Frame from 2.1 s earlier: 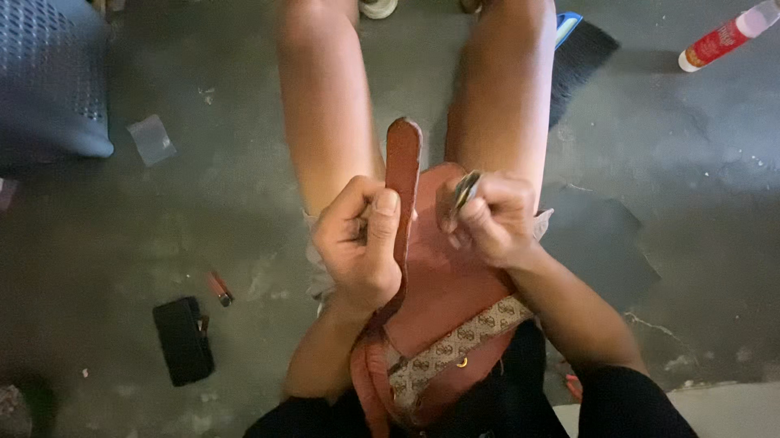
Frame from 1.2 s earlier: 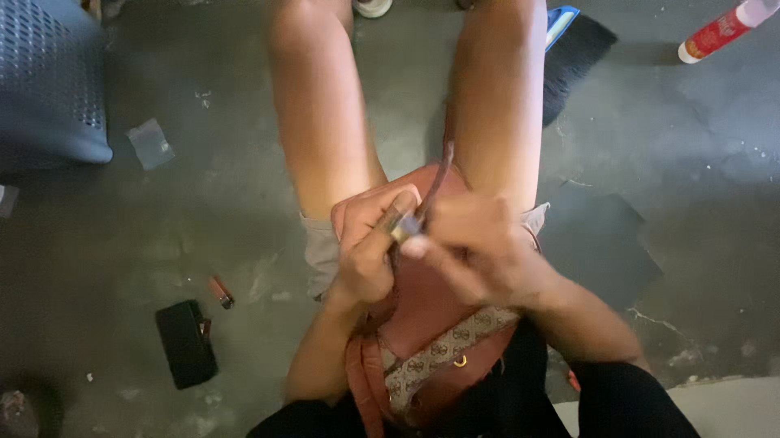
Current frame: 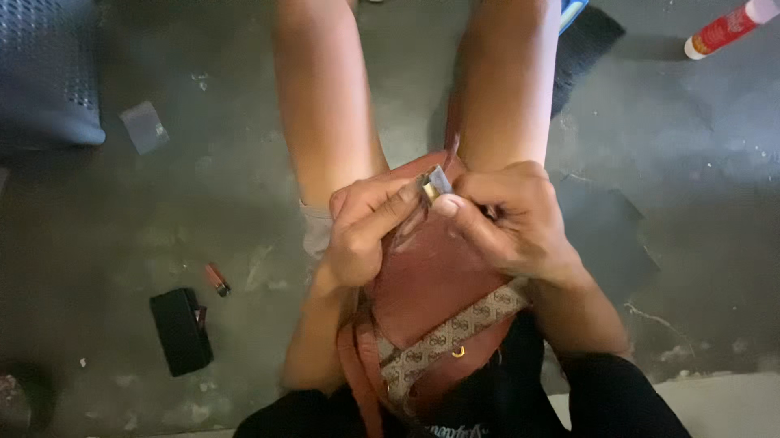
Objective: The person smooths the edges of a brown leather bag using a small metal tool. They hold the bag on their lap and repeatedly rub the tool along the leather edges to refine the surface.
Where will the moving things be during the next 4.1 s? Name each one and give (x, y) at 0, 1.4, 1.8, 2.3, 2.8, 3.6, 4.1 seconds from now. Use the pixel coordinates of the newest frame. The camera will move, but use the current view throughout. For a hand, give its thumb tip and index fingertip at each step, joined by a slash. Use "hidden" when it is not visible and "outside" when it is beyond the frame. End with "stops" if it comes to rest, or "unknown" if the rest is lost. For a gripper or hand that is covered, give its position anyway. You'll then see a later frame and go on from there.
small gray and gold smoothing tool: (435, 186) (412, 226) (408, 228) (429, 183) (427, 204) (430, 200) (413, 215)
left hand: (418, 186)/(413, 229) (418, 199)/(420, 239) (403, 191)/(416, 228) (400, 184)/(412, 224) (393, 186)/(400, 232) (400, 192)/(412, 205) (407, 193)/(410, 226)
right hand: (436, 216)/(451, 247) (433, 228)/(446, 265) (437, 224)/(438, 246) (430, 218)/(440, 248) (437, 204)/(452, 247) (432, 214)/(451, 248) (422, 227)/(449, 251)

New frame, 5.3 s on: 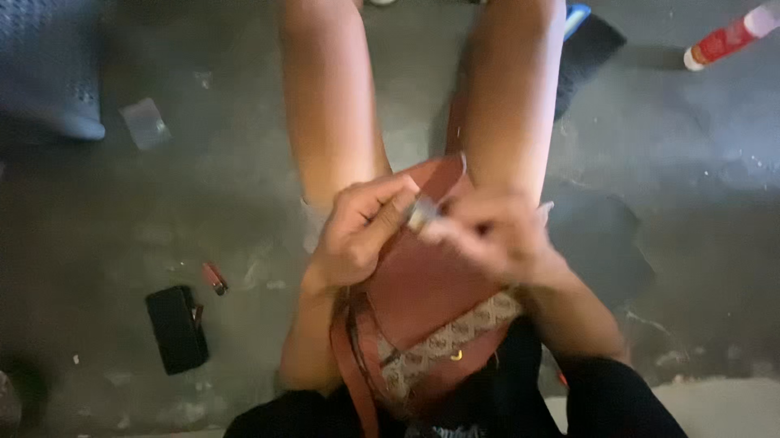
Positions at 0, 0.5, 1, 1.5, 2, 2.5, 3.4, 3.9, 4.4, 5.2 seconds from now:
small gray and gold smoothing tool: (420, 214) (446, 177) (405, 230) (443, 171) (421, 220) (424, 186) (552, 116) (581, 133) (550, 185) (450, 265)
left hand: (407, 192)/(416, 229) (397, 192)/(422, 209) (404, 189)/(420, 218) (411, 189)/(410, 231) (411, 191)/(427, 219) (399, 191)/(427, 206) (396, 188)/(401, 228) (373, 194)/(377, 244) (375, 199)/(373, 249) (388, 211)/(368, 254)
right hand: (428, 225)/(450, 256) (438, 207)/(456, 238) (431, 221)/(438, 252) (439, 211)/(443, 240) (438, 216)/(447, 247) (438, 216)/(450, 244) (528, 146)/(511, 182) (590, 147)/(572, 195) (552, 204)/(554, 224) (446, 273)/(477, 251)

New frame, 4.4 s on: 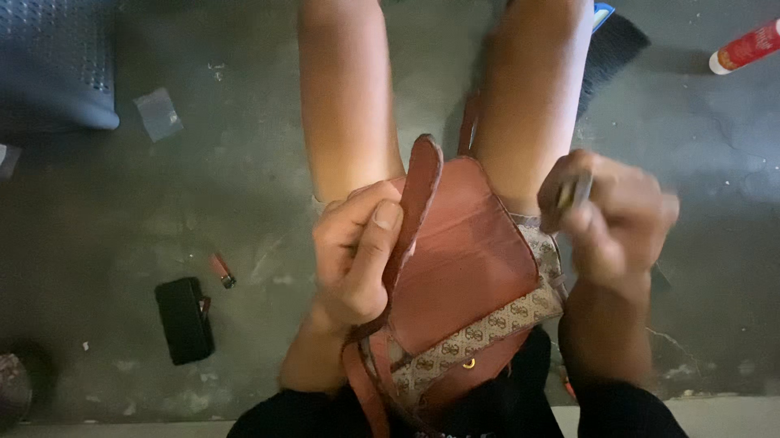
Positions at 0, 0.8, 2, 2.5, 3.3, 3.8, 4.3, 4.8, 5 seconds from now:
brown leather bag with strap: (453, 296) (460, 298) (459, 297) (458, 301) (466, 299) (472, 304) (456, 360) (480, 369) (483, 359)
small gray and gold smoothing tool: (573, 192) (465, 272) (522, 245) (431, 261) (448, 195) (592, 107) (521, 226) (485, 208) (476, 195)
left hand: (392, 204)/(387, 254) (405, 216)/(382, 258) (418, 213)/(406, 261) (409, 203)/(405, 254) (410, 213)/(419, 261) (417, 208)/(434, 268) (399, 203)/(416, 219) (459, 192)/(454, 212) (432, 131)/(439, 176)
right hand: (576, 214)/(574, 232) (462, 281)/(493, 258) (515, 266)/(536, 262) (441, 285)/(464, 294) (458, 224)/(466, 267) (603, 119)/(550, 209) (542, 253)/(531, 286) (478, 231)/(469, 268) (460, 221)/(486, 232)

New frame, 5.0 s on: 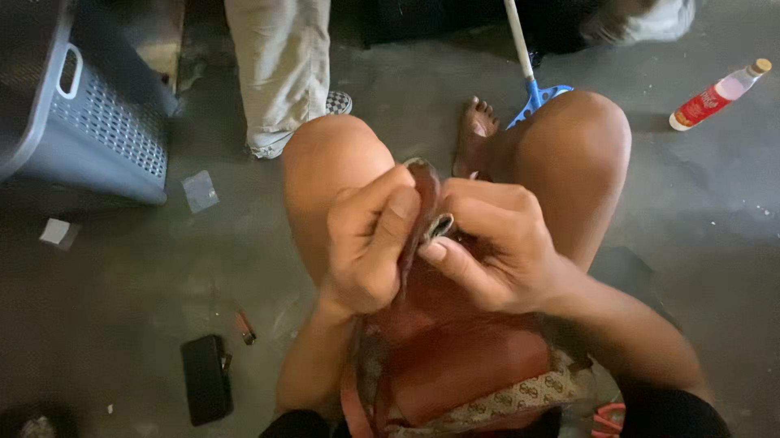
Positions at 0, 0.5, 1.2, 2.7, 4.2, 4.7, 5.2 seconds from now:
brown leather bag with strap: (456, 353) (464, 363) (414, 363) (467, 348) (463, 334) (459, 321) (457, 318)
small gray and gold smoothing tool: (438, 229) (431, 244) (386, 243) (425, 155) (634, 87) (526, 150) (482, 217)
left hand: (404, 188)/(415, 219) (388, 171)/(410, 226) (330, 175)/(352, 229) (390, 161)/(410, 200) (416, 179)/(420, 227) (424, 203)/(422, 221) (423, 201)/(423, 216)
right hand: (425, 244)/(451, 256) (433, 257)/(456, 289) (383, 252)/(410, 234) (425, 169)/(448, 190) (658, 82)/(647, 113) (494, 159)/(563, 147) (481, 221)/(491, 199)

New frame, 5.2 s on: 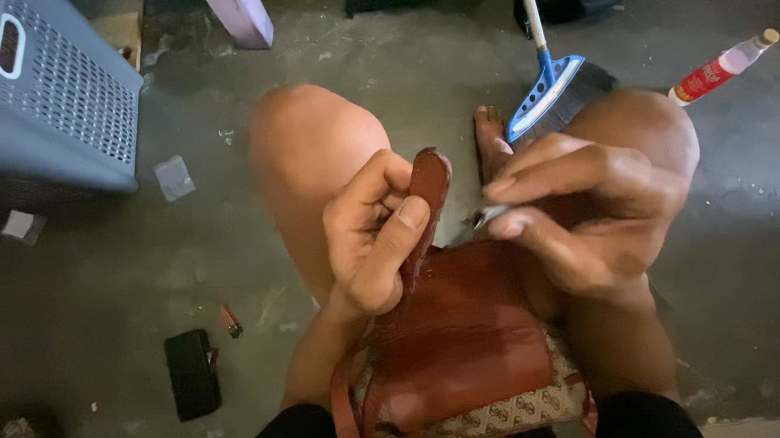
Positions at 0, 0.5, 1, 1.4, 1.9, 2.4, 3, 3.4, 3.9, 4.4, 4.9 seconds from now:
brown leather bag with strap: (459, 341) (461, 343) (461, 338) (460, 340) (465, 342) (465, 342) (467, 343) (470, 344) (468, 345) (474, 342) (476, 342)
small gray and gold smoothing tool: (487, 219) (436, 245) (439, 230) (414, 269) (471, 197) (462, 224) (561, 281) (469, 298) (462, 262) (463, 236) (455, 240)
left hand: (418, 202)/(417, 218) (419, 208)/(414, 221) (413, 204)/(403, 224) (415, 205)/(401, 222) (423, 207)/(421, 235) (427, 213)/(424, 241) (427, 216)/(418, 243) (431, 213)/(423, 240) (432, 202)/(419, 230) (429, 201)/(419, 229) (420, 195)/(421, 237)
right hand: (487, 225)/(499, 198) (445, 255)/(473, 228) (439, 254)/(462, 230) (442, 265)/(458, 239) (468, 201)/(487, 189) (477, 220)/(511, 185) (566, 282)/(587, 246) (492, 301)/(498, 278) (481, 267)/(478, 253) (471, 237)/(478, 223) (459, 246)/(476, 223)

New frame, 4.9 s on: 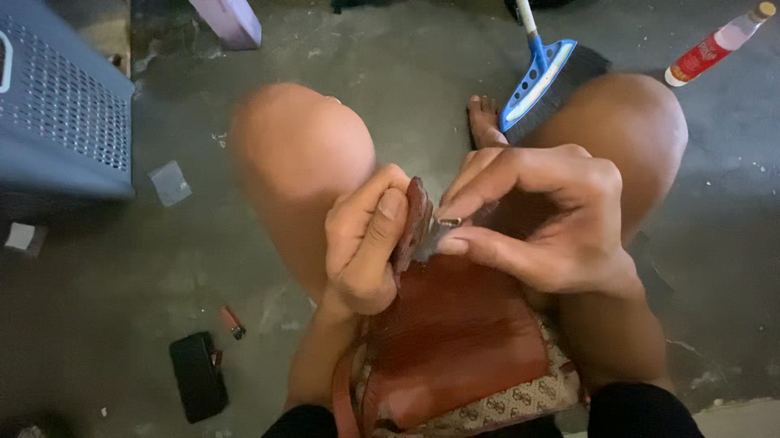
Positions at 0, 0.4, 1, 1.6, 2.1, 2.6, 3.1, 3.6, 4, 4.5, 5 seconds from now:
small gray and gold smoothing tool: (434, 236) (446, 217) (432, 227) (441, 208) (439, 193) (443, 184) (420, 220) (420, 247) (433, 222) (419, 231) (445, 206)
left hand: (395, 193)/(402, 234) (404, 202)/(406, 240) (408, 197)/(410, 235) (408, 192)/(405, 231) (403, 187)/(407, 234) (403, 183)/(402, 231) (399, 185)/(406, 238) (403, 190)/(403, 234) (409, 191)/(410, 235) (411, 197)/(402, 243) (413, 199)/(405, 245)
right hand: (437, 242)/(454, 218) (452, 207)/(472, 194) (453, 213)/(471, 192) (463, 167)/(487, 175) (447, 179)/(475, 171) (453, 177)/(481, 170) (500, 213)/(467, 175) (435, 241)/(456, 218) (451, 196)/(485, 189) (441, 212)/(468, 189) (441, 201)/(474, 190)

